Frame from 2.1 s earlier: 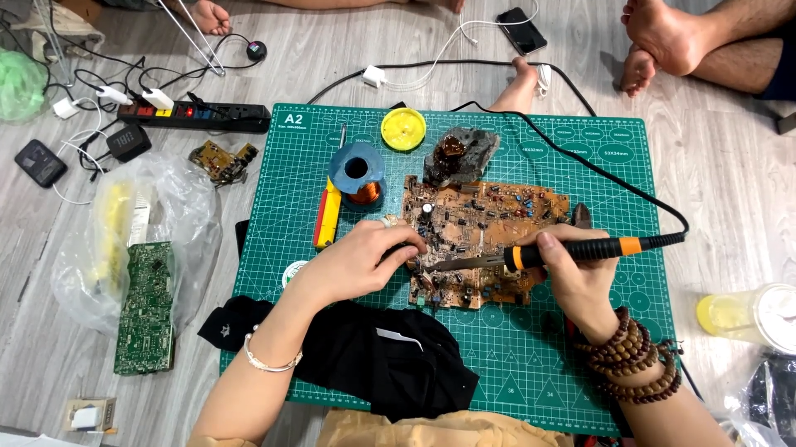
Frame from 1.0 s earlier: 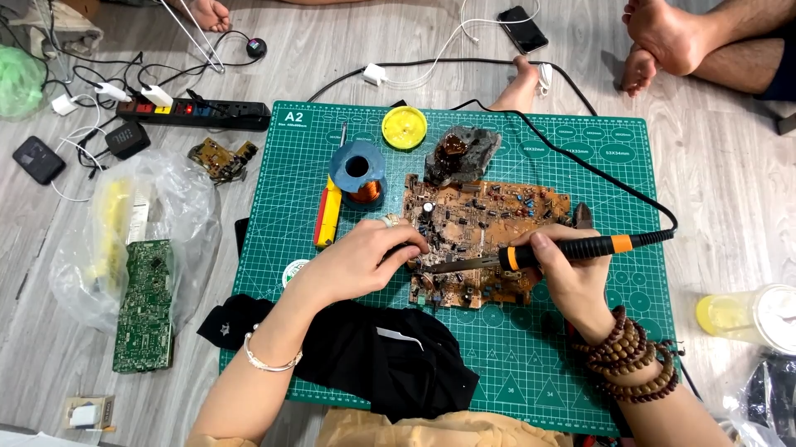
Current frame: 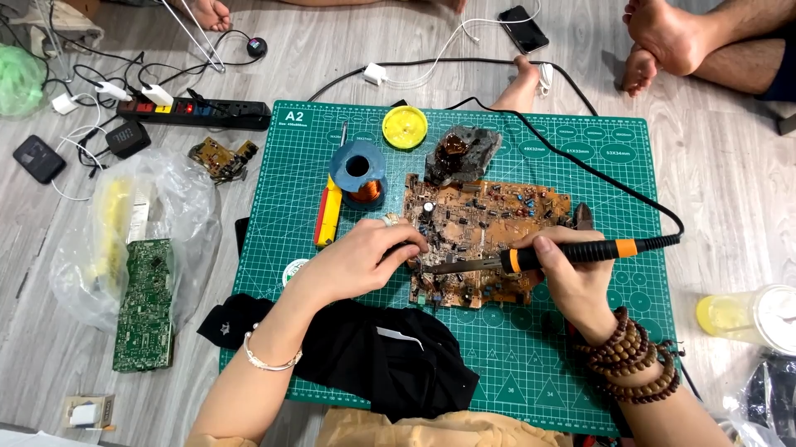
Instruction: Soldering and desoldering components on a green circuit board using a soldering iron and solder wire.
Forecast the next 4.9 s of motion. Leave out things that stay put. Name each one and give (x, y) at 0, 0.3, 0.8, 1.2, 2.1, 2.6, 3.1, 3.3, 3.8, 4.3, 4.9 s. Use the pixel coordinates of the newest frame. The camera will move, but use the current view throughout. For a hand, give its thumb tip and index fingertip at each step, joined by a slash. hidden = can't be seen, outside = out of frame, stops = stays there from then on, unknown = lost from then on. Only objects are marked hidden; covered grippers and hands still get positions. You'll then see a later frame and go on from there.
black and orange soldering iron: (540, 256) (534, 237) (532, 232) (528, 232) (532, 243) (533, 247) (533, 248) (534, 247) (564, 233) (563, 232) (597, 204)
left hand: (412, 247)/(423, 252) (413, 244)/(424, 247) (413, 245)/(424, 247) (412, 243)/(422, 247) (415, 235)/(421, 244) (415, 233)/(418, 247) (415, 231)/(420, 247) (414, 231)/(420, 246) (415, 234)/(421, 249) (419, 237)/(416, 247) (412, 235)/(409, 220)
right hand: (535, 237)/(517, 248) (533, 213)/(515, 230) (531, 209)/(515, 224) (528, 207)/(512, 224) (529, 224)/(513, 237) (528, 229)/(514, 241) (530, 230)/(513, 242) (531, 230)/(515, 243) (567, 208)/(547, 229) (561, 204)/(544, 228) (614, 175)/(587, 197)

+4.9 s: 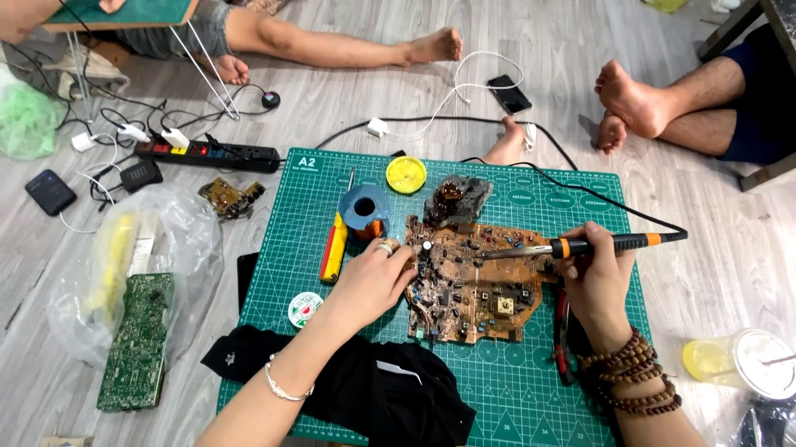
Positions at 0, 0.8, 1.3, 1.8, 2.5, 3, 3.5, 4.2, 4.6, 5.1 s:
black and orange soldering iron: (580, 246) (582, 245) (590, 243) (628, 237) (667, 234) (683, 234) (676, 258) (605, 281) (653, 238) (661, 253)
large green and brown circuit board: (476, 281) (474, 289) (479, 295) (484, 291) (462, 238) (480, 257) (492, 289) (490, 291) (496, 284) (501, 283)
left hand: (413, 269)/(410, 256) (424, 260)/(420, 251) (435, 272)/(426, 262) (442, 278)/(437, 265) (414, 252)/(405, 210) (413, 262)/(423, 230) (431, 316)/(453, 306) (402, 329)/(453, 316) (422, 307)/(451, 294) (420, 306)/(447, 293)
right hand: (592, 221)/(570, 239) (595, 220)/(574, 234) (605, 214)/(576, 230) (665, 215)/(628, 225) (716, 222)/(674, 228) (736, 224)/(689, 230) (714, 229)/(681, 249) (616, 254)/(605, 269) (711, 237)/(652, 231) (694, 242)/(663, 254)

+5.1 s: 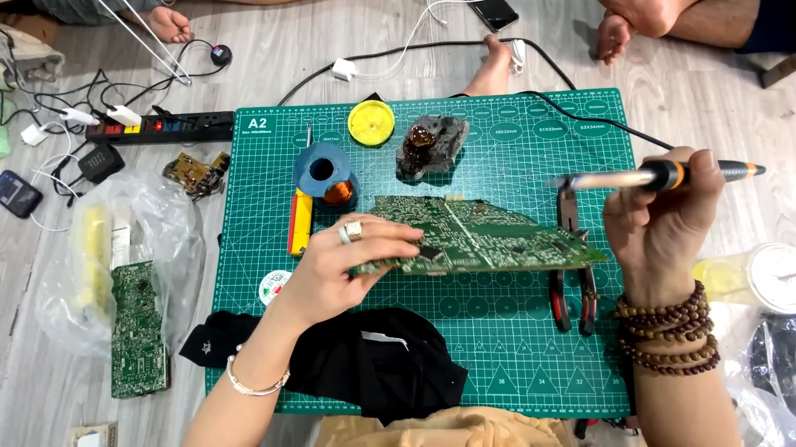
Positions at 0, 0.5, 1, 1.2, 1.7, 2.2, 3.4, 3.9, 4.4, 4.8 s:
black and orange soldering iron: (665, 175) (560, 213) (581, 250) (583, 253) (573, 251) (567, 269) (555, 276) stops
large green and brown circuit board: (475, 236) (468, 256) (464, 257) (466, 254) (467, 252) (460, 240) (454, 243) stops
left hand: (388, 272)/(412, 257) (382, 295)/(428, 276) (365, 325)/(423, 274) (367, 322)/(416, 270) (399, 276)/(382, 254) (392, 268)/(377, 250) stops
right hand: (708, 157)/(669, 177) (569, 195)/(540, 202) (574, 237)/(566, 237) (577, 241)/(573, 238) (565, 238)/(551, 241) (552, 259)/(543, 259) (535, 272)/(524, 267) stops

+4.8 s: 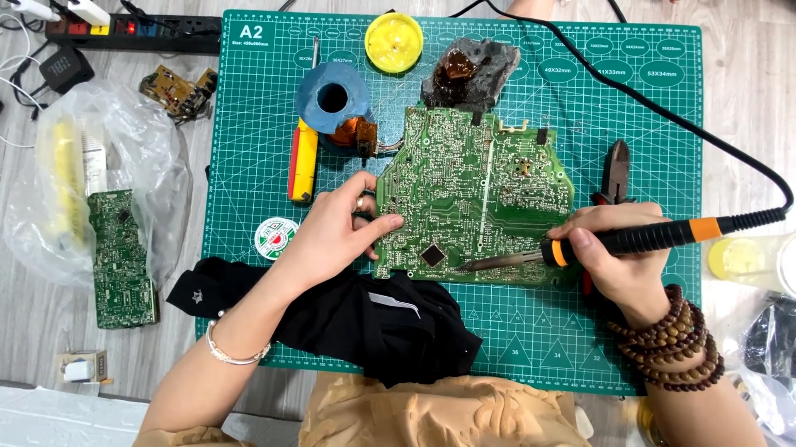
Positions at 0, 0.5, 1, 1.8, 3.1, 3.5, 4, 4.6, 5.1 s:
black and orange soldering iron: (593, 246) (596, 245) (598, 243) (603, 242) (628, 159) (620, 140) (622, 177) (613, 178) (602, 201)
large green and brown circuit board: (475, 200) (475, 199) (474, 199) (470, 201) (470, 219) stops
left hand: (399, 223)/(384, 204) (399, 222)/(383, 203) (398, 222)/(382, 203) (395, 221)/(383, 200) (392, 217)/(381, 184) (387, 211)/(381, 184) (392, 217)/(384, 189) (393, 217)/(384, 192) (388, 210)/(383, 186)
right hand: (571, 237)/(558, 232) (571, 234)/(560, 231) (576, 234)/(564, 230) (582, 230)/(570, 228) (649, 128)/(623, 147) (636, 104)/(611, 134) (635, 155)/(623, 162) (615, 159)/(598, 167) (608, 171)/(577, 190)

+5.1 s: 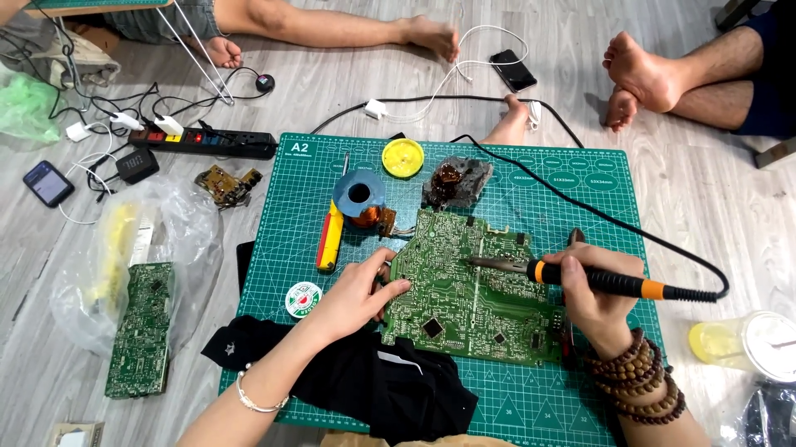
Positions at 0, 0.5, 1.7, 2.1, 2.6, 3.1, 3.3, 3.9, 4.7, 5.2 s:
black and orange soldering iron: (567, 276) (558, 289) (546, 291) (547, 288) (565, 275) (553, 265) stops
right hand: (567, 253)/(548, 268) (554, 267)/(538, 277) (541, 272)/(525, 278) (542, 271)/(527, 279) (564, 255)/(546, 262) (549, 248)/(537, 250) stops

